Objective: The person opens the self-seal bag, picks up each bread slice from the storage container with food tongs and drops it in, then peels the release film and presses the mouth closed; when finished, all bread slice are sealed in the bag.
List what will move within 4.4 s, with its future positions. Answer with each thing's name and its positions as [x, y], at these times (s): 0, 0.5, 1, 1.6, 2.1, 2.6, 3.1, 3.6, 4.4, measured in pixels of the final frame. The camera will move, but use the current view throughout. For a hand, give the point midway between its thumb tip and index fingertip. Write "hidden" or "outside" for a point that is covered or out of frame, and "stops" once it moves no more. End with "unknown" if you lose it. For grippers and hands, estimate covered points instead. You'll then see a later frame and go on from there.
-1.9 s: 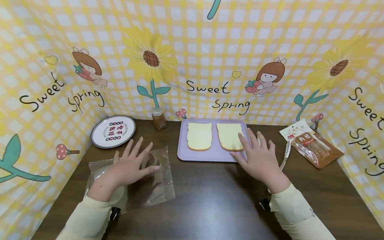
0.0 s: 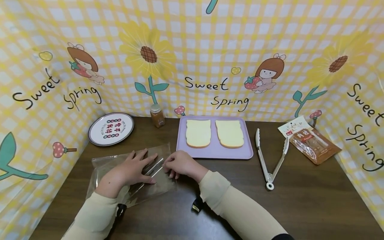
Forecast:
clear plastic self-seal bag: [134, 179] [135, 177] [136, 175] [143, 166] [145, 163] [146, 163] stops
left hand: [152, 167] [154, 165] [154, 165] [139, 159] [142, 162] [141, 161] [137, 157] [122, 153] [118, 160]
right hand: [159, 167] [159, 160] [157, 163] [156, 150] [156, 147] [159, 148] [164, 145] stops

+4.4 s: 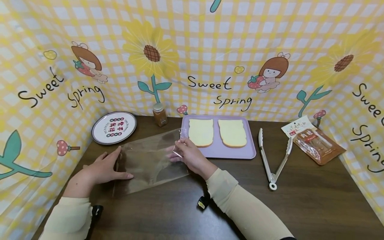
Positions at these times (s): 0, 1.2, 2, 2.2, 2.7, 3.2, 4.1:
left hand: [121, 159] [129, 153] [162, 146] [162, 146] [160, 144] stops
right hand: [170, 143] [166, 144] [163, 145] [163, 145] [176, 138] [202, 131] [260, 128]

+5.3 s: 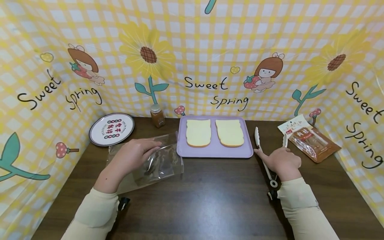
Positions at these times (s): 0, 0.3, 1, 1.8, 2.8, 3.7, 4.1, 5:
white food tongs: [271, 157] [272, 156] [274, 151] [276, 145] [270, 133] [240, 135] [218, 143] [208, 146]
right hand: [264, 150] [265, 147] [267, 143] [269, 138] [258, 126] [228, 128] [209, 136] [202, 141]

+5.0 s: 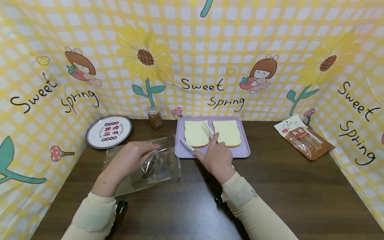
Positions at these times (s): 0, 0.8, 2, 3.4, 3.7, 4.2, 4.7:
white food tongs: [206, 146] [208, 146] [205, 146] [210, 140] [214, 141] [216, 147] [217, 153]
white bread slice: [196, 133] [199, 132] [199, 132] [200, 125] [202, 125] [197, 130] [193, 138]
right hand: [200, 142] [203, 146] [200, 144] [205, 140] [209, 139] [212, 144] [212, 153]

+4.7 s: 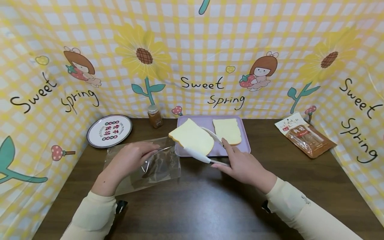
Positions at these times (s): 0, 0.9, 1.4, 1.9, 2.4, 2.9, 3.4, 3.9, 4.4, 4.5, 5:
white food tongs: [217, 152] [225, 154] [227, 153] [225, 154] [224, 155] [222, 156] [216, 156] [211, 156] [208, 156] [207, 156] [202, 156]
white bread slice: [192, 137] [196, 145] [197, 150] [195, 152] [194, 155] [192, 157] [187, 159] [182, 159] [178, 160] [177, 160] [173, 161]
right hand: [211, 151] [219, 153] [219, 152] [216, 153] [215, 153] [212, 154] [208, 153] [202, 154] [199, 154] [198, 154] [194, 155]

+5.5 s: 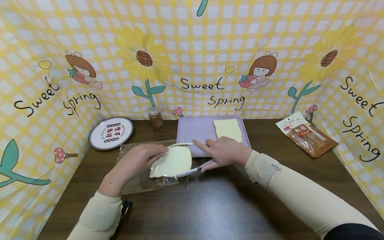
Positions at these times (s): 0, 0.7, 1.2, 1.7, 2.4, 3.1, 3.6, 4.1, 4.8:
white food tongs: [200, 157] [193, 158] [188, 159] [185, 160] [182, 161] [179, 162] [176, 162] [176, 163] [180, 161]
white bread slice: [171, 162] [165, 164] [160, 165] [158, 166] [155, 167] [152, 165] stops
right hand: [192, 155] [185, 156] [181, 158] [178, 158] [177, 161] [176, 162] [172, 164] [172, 164] [177, 161]

